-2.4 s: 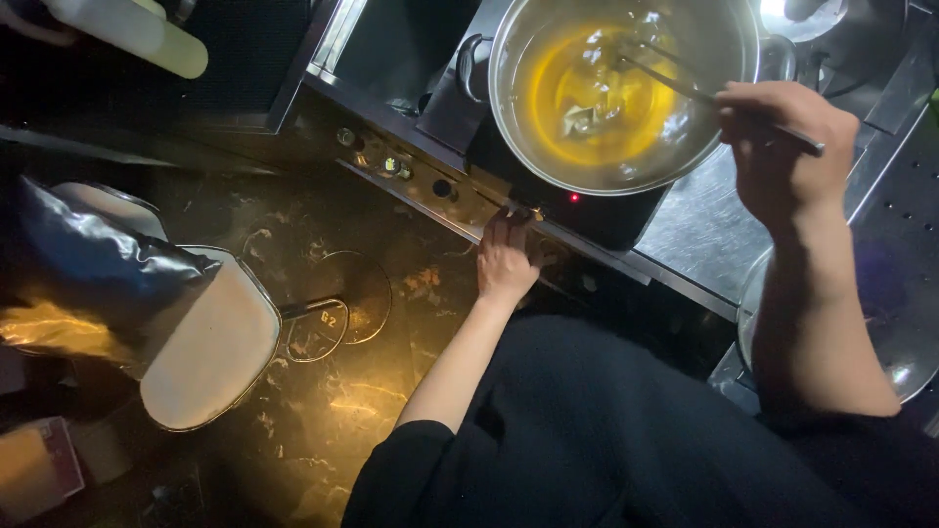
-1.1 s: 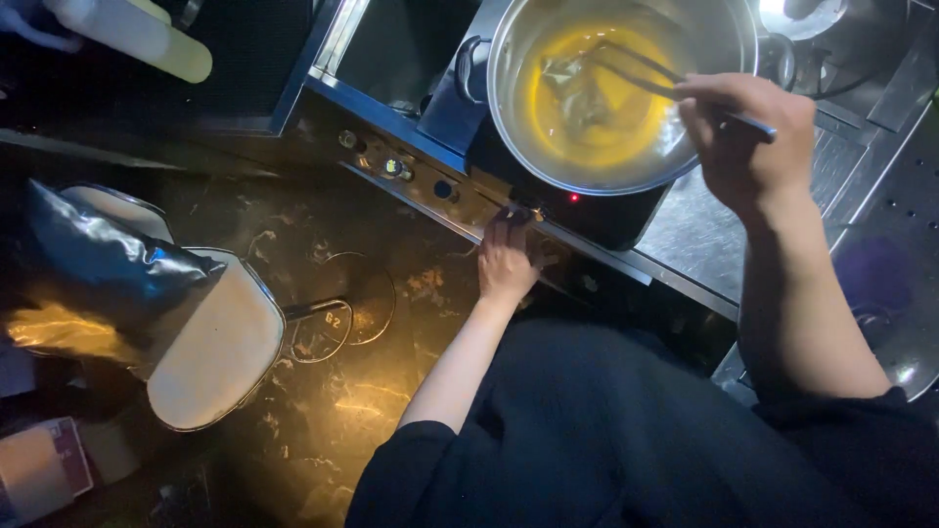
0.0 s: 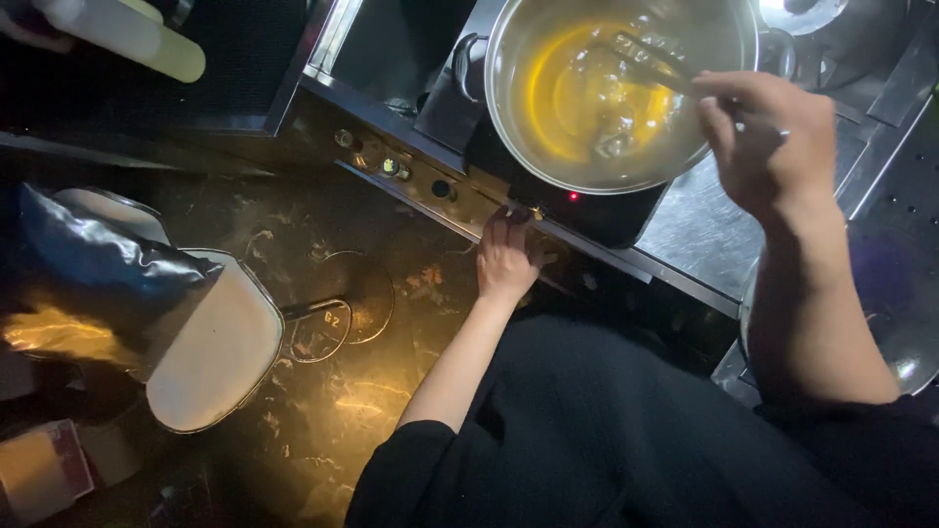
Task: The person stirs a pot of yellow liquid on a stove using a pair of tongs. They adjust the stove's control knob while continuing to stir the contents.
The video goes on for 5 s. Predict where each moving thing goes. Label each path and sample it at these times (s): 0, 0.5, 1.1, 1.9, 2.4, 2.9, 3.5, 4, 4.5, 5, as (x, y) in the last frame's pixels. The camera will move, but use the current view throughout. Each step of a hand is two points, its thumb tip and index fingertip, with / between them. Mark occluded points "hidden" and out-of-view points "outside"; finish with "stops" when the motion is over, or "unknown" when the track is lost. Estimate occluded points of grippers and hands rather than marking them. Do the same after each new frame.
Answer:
long metal tongs: (695, 89) (682, 164) (705, 89) (727, 185) (701, 96) (665, 172) (716, 110) (662, 171) (723, 163) (732, 129)
right hand: (705, 103)/(700, 90) (692, 177)/(683, 157) (721, 102)/(709, 85) (742, 187)/(727, 180) (709, 113)/(702, 96) (671, 195)/(658, 171) (723, 129)/(720, 108) (660, 198)/(649, 178) (731, 168)/(723, 159) (731, 126)/(730, 127)

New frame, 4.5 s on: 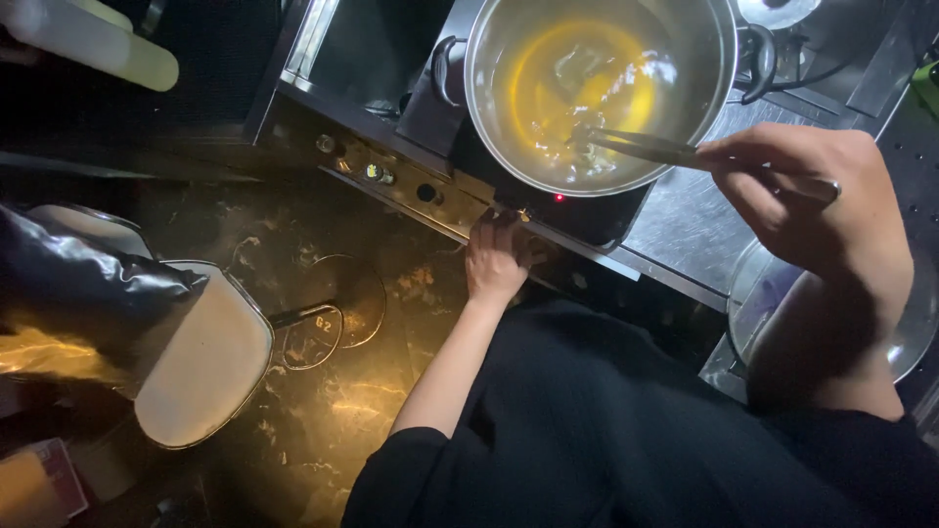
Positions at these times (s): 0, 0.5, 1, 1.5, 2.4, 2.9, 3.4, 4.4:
long metal tongs: (707, 161) (715, 127) (644, 134) (730, 164) (655, 166) (712, 135) (656, 147) (669, 96)
left hand: (524, 237)/(515, 215) (538, 251)/(512, 214) (530, 241)/(515, 215) (525, 240)/(517, 217) (531, 245)/(516, 217) (537, 247)/(513, 217) (528, 244)/(514, 215) (536, 247)/(512, 216)
right hand: (716, 166)/(708, 158) (714, 124)/(713, 124) (643, 146)/(634, 126) (729, 174)/(722, 162) (649, 184)/(641, 160) (724, 151)/(717, 134) (650, 163)/(642, 139) (670, 118)/(669, 108)

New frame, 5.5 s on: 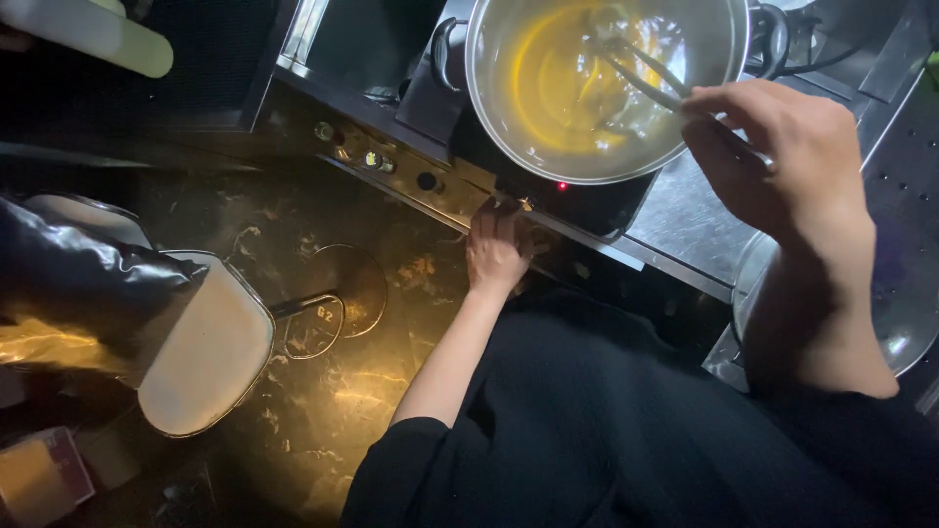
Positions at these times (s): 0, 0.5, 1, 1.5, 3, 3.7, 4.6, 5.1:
long metal tongs: (687, 109) (645, 155) (726, 124) (647, 140) (686, 171) (660, 106) (731, 107) (647, 144)
right hand: (690, 121)/(687, 110) (642, 179)/(636, 160) (730, 148)/(727, 130) (644, 161)/(639, 142) (689, 190)/(683, 172) (651, 121)/(652, 107) (737, 122)/(738, 108) (641, 156)/(640, 143)

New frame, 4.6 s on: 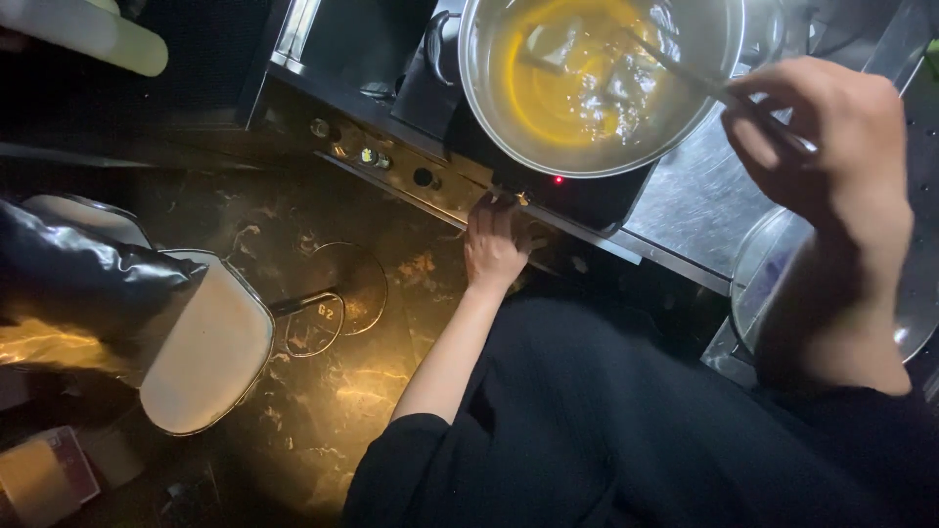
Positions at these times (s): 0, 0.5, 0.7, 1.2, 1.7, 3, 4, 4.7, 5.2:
long metal tongs: (725, 97) (640, 136) (661, 166) (705, 127) (628, 130) (641, 151) (654, 132) (665, 85) (653, 156)
left hand: (530, 223)/(515, 200) (527, 224)/(514, 200) (529, 231)/(513, 201) (525, 224)/(511, 201) (525, 229)/(513, 199) (538, 240)/(512, 201) (525, 228)/(515, 198) (545, 238)/(514, 197) (528, 245)/(514, 200)
right hand: (731, 112)/(732, 98) (635, 148)/(634, 135) (664, 188)/(663, 178) (714, 139)/(712, 136) (636, 150)/(633, 139) (655, 173)/(647, 157) (663, 153)/(656, 136) (679, 109)/(682, 92) (674, 174)/(662, 157)

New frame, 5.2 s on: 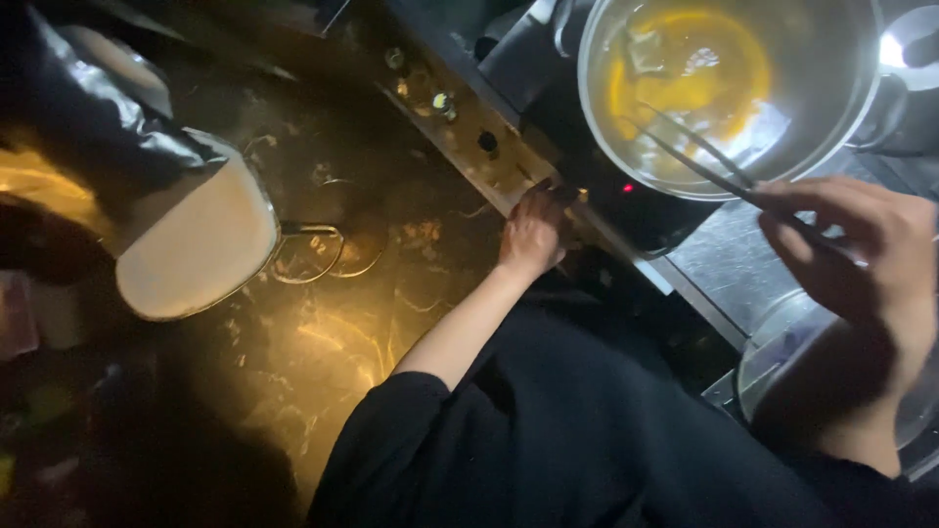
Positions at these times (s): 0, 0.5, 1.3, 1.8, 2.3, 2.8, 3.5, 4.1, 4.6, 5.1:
long metal tongs: (748, 194) (815, 160) (770, 200) (792, 129) (754, 182) (807, 148) (759, 210) (762, 229) (784, 197) (776, 199)
left hand: (562, 243)/(568, 194) (568, 228)/(568, 196) (578, 238)/(568, 192) (572, 232)/(566, 193) (576, 240)/(570, 193) (576, 229)/(570, 194) (571, 230)/(569, 194) stops
right hand: (762, 217)/(757, 198) (831, 179)/(833, 167) (787, 230)/(779, 215) (798, 154)/(807, 138) (764, 210)/(759, 190) (824, 176)/(829, 162) (775, 234)/(764, 220) (781, 266)/(781, 253) (818, 236)/(824, 246) (797, 216)/(793, 216)

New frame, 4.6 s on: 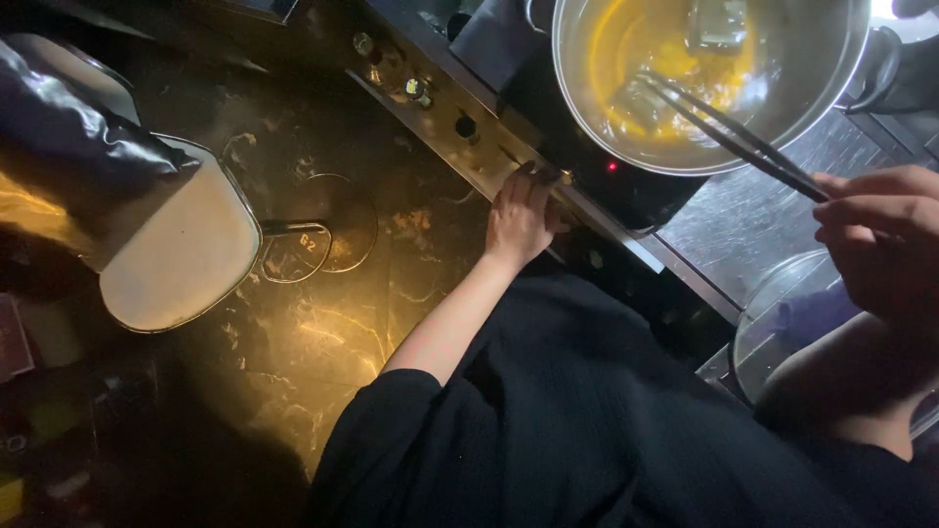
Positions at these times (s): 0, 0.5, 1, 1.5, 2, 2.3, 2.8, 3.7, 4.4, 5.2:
long metal tongs: (778, 164) (769, 167) (794, 161) (746, 207) (776, 171) (789, 165) (849, 105) (755, 148) (829, 114) (807, 133)
right hand: (815, 203)/(821, 214) (792, 184)/(788, 184) (814, 181)/(851, 177) (770, 255)/(772, 253) (805, 216)/(814, 193) (839, 189)/(866, 178) (882, 81)/(891, 86) (725, 162)/(751, 156) (901, 90)/(908, 94) (793, 125)/(811, 124)

